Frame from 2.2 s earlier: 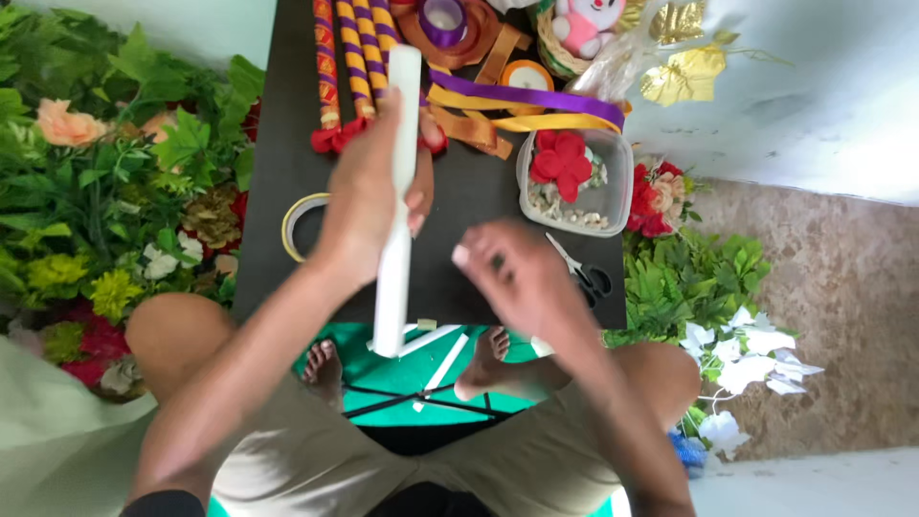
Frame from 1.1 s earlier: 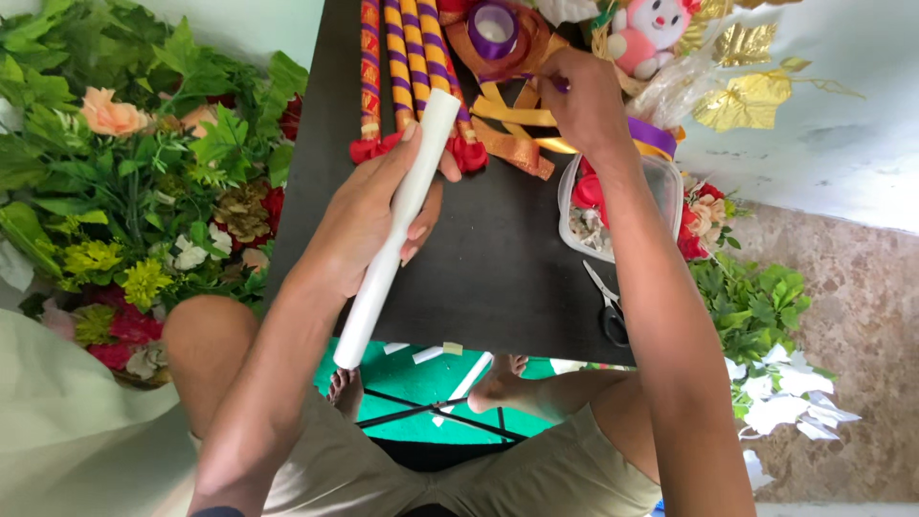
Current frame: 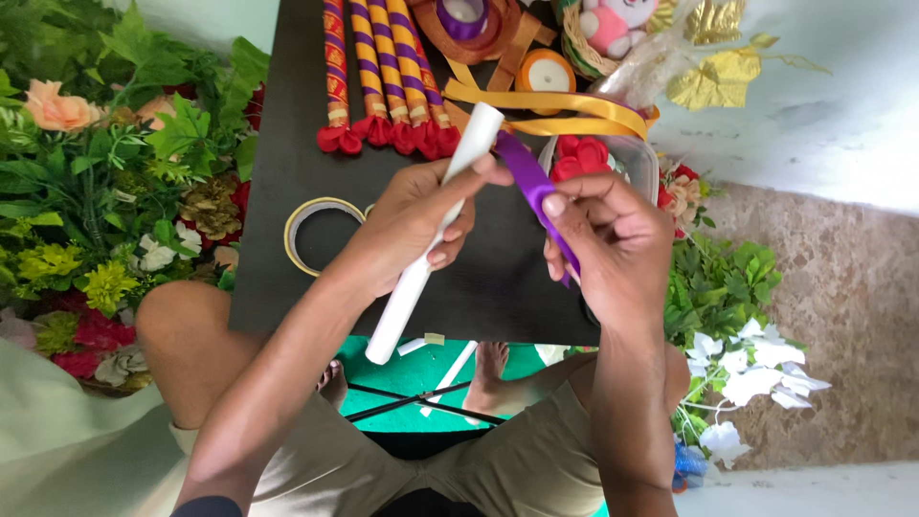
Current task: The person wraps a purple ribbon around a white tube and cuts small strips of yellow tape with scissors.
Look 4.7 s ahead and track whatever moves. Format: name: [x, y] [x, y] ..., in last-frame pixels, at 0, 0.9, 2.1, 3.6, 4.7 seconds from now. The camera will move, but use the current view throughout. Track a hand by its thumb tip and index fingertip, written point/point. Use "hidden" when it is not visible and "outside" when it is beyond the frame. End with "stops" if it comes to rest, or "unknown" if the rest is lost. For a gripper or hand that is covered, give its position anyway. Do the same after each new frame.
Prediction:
white tube: [434, 234] [430, 222] [454, 240] [468, 213] [419, 224]
purple ribbon strip: [537, 190] [506, 228] [529, 233] [511, 237] [477, 251]
left hand: [490, 159]/[502, 190] [491, 176]/[483, 181] [504, 176]/[510, 214] [508, 179]/[489, 228] [475, 150]/[451, 201]
right hand: [545, 200]/[546, 193] [506, 255]/[499, 242] [531, 194]/[536, 180] [523, 186]/[524, 191] [435, 348]/[434, 348]

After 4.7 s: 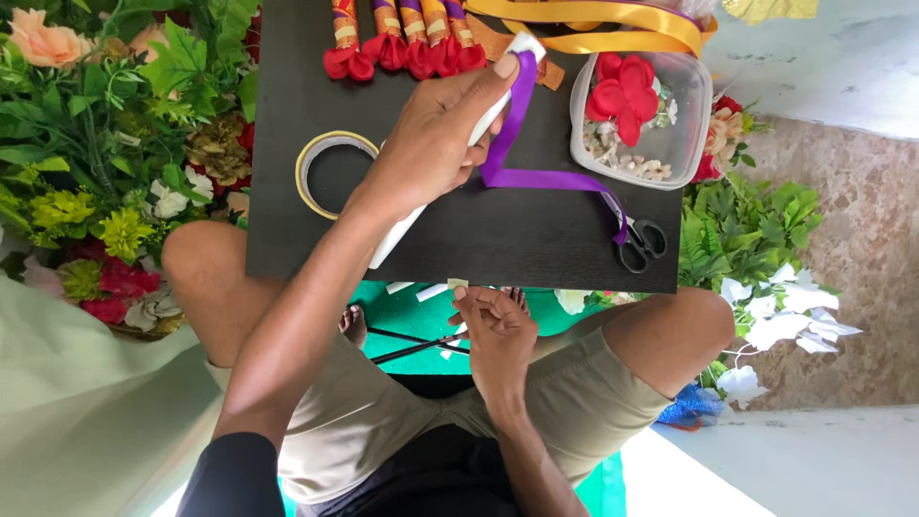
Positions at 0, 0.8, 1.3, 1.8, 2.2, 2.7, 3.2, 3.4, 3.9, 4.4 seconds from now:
white tube: [448, 155] [478, 179] [487, 176] [485, 178] [483, 177] [484, 175] [479, 174] [475, 175] [476, 170] [473, 181]
purple ribbon strip: [524, 178] [577, 175] [596, 158] [589, 160] [587, 158] [586, 157] [587, 158] [585, 159] stops
small piece of yellow tape: [458, 284] [612, 159] [596, 125] [592, 126] [588, 123] [589, 121] [587, 115] [586, 112] [582, 104] [582, 122]
left hand: [515, 61]/[482, 128] [561, 126]/[531, 183] [572, 146]/[514, 191] [576, 145]/[514, 191] [572, 144]/[510, 189] [573, 141]/[513, 188] [571, 142]/[511, 185] [569, 140]/[519, 181] [562, 136]/[527, 161] [571, 144]/[530, 176]
right hand: [459, 293]/[458, 293] [610, 169]/[618, 156] [598, 137]/[609, 136] [585, 148]/[601, 142] [582, 148]/[596, 139] [581, 148]/[595, 136] [582, 141]/[591, 132] [585, 133]/[570, 110] [593, 111]/[590, 98] [577, 118]/[568, 127]

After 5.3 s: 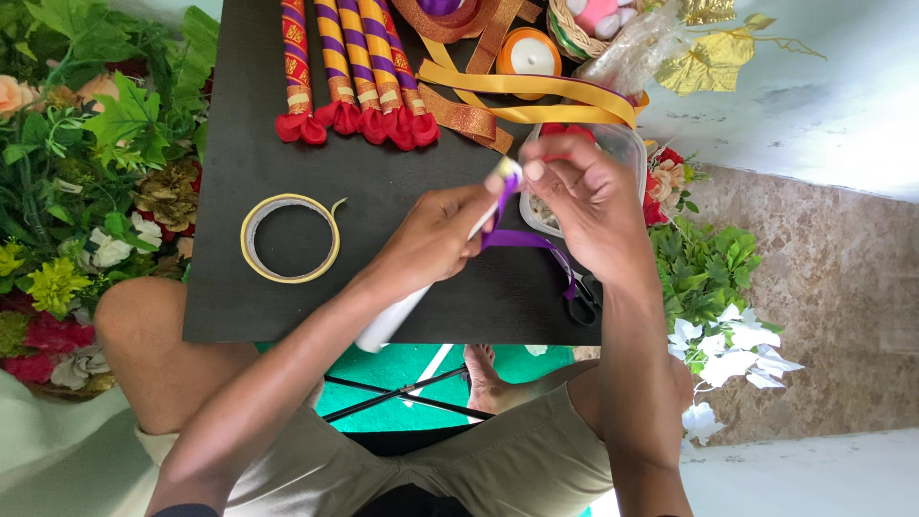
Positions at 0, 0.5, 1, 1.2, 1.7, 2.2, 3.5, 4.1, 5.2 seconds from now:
white tube: [438, 256] [445, 210] [507, 154] [504, 167] [487, 159] [488, 176] stops
purple ribbon strip: [511, 238] [481, 233] [484, 156] [481, 160] [468, 159] [518, 217] stops
yellow tape roll: [289, 238] [289, 238] [289, 238] [293, 242] [311, 339] [323, 407] [327, 403] [327, 406] [332, 430]
small piece of yellow tape: [508, 168] [439, 90] [517, 42] [514, 72] hidden hidden hidden hidden hidden
left hand: [493, 184]/[492, 231] [435, 129]/[468, 152] [379, 236]/[339, 142] [353, 306]/[307, 186] [354, 365]/[317, 288] [360, 424]/[342, 350] [362, 417]/[345, 346] [363, 419]/[345, 353] [356, 413]/[345, 381]
right hand: [523, 171]/[523, 151] [442, 266]/[455, 279] [487, 196]/[510, 221] [488, 195]/[521, 219] [478, 206]/[513, 221] [381, 328]/[380, 318] [329, 344]/[346, 338] [354, 334]/[373, 333] [339, 336]/[379, 336]

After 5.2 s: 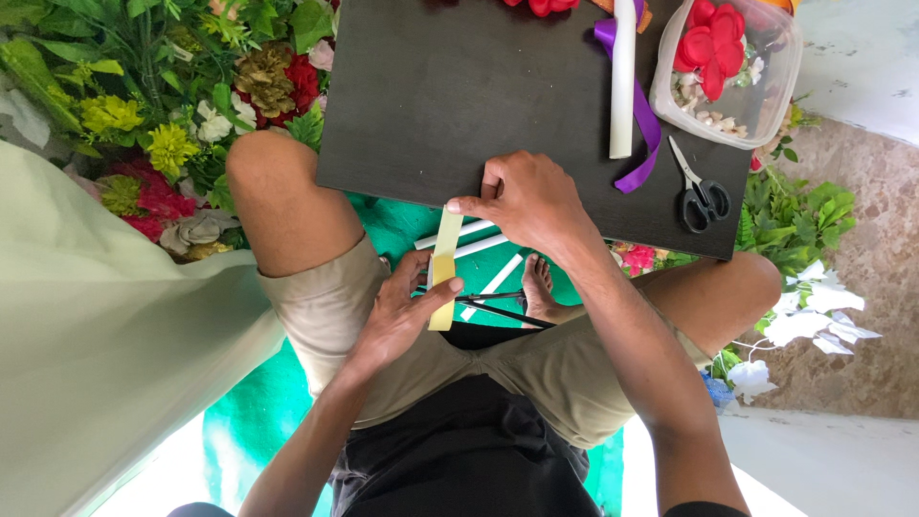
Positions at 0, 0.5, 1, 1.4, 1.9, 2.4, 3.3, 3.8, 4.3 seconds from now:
yellow tape roll: [441, 292] [432, 309] [426, 308] [436, 299] [443, 282] stops
black-handled scissors: [695, 187] [695, 187] [695, 187] [700, 191] [692, 231] [525, 255] [511, 241] stops
left hand: [460, 283]/[442, 260] [456, 294]/[437, 266] [450, 289]/[463, 251] [458, 248]/[470, 232] [456, 220]/[471, 236] stops
right hand: [454, 204]/[490, 211] [453, 206]/[490, 211] [498, 220]/[509, 207] [700, 212]/[723, 188] [695, 278]/[712, 249] [545, 278]/[551, 281] [509, 260]/[547, 265] [517, 252]/[547, 255] [507, 252]/[542, 254]

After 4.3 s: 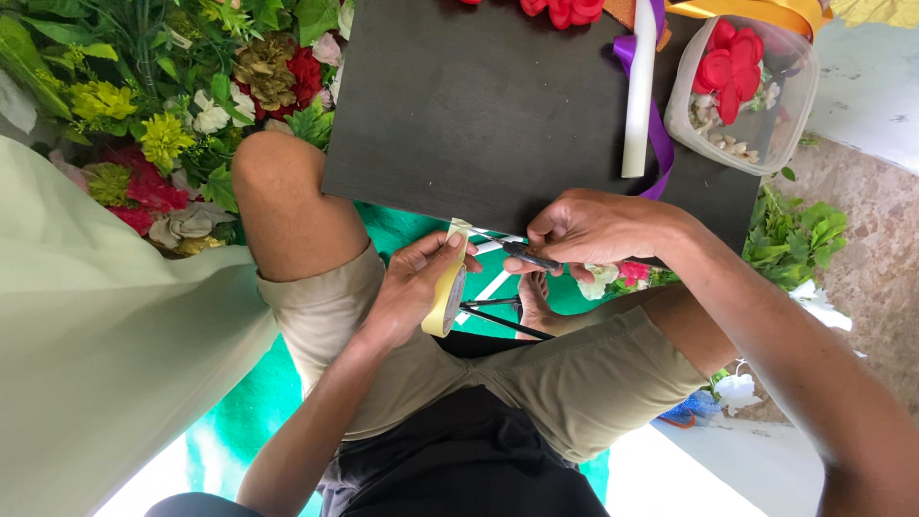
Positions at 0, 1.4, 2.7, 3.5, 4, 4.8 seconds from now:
yellow tape roll: [444, 297] [463, 297] [464, 301] [465, 302] [464, 303] [484, 303]
black-handled scissors: [518, 251] [502, 198] [568, 277] [542, 259] [543, 258] [538, 202]
left hand: [460, 236]/[476, 251] [486, 240]/[498, 251] [487, 242]/[503, 252] [483, 242]/[501, 253] [486, 242]/[502, 255] [510, 247]/[528, 249]
right hand: [515, 270]/[549, 273] [505, 225]/[522, 219] [564, 290]/[592, 305] [527, 279]/[569, 284] [540, 274]/[586, 267] [532, 231]/[557, 229]

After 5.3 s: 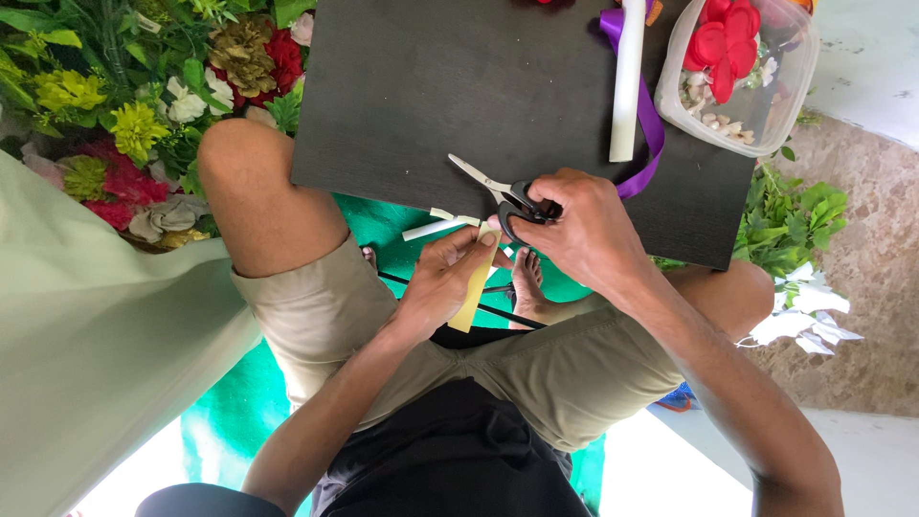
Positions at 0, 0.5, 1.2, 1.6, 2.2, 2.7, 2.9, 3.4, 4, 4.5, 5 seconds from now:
yellow tape roll: [468, 294] [469, 294] [471, 295] [474, 297] [474, 299] [473, 297] [471, 298] [471, 299] [470, 299] [469, 306] [470, 317]
black-handled scissors: [504, 194] [497, 191] [552, 237] [569, 259] [549, 254] [550, 252] [551, 253] [543, 254] [542, 252] [541, 253] [527, 284]
left hand: [494, 234]/[508, 247] [493, 234]/[506, 246] [492, 233]/[511, 245] [492, 236]/[512, 244] [491, 236]/[510, 248] [493, 234]/[511, 249] [489, 236]/[508, 249] [490, 237]/[510, 250] [491, 239]/[508, 253] [493, 246]/[509, 259] [499, 268]/[512, 273]
right hand: [511, 219]/[542, 215] [507, 215]/[539, 212] [547, 267]/[583, 266] [556, 276]/[600, 286] [551, 273]/[586, 280] [543, 275]/[591, 275] [550, 269]/[601, 269] [543, 270]/[588, 277] [547, 266]/[592, 268] [548, 265]/[596, 261] [534, 311]/[578, 298]

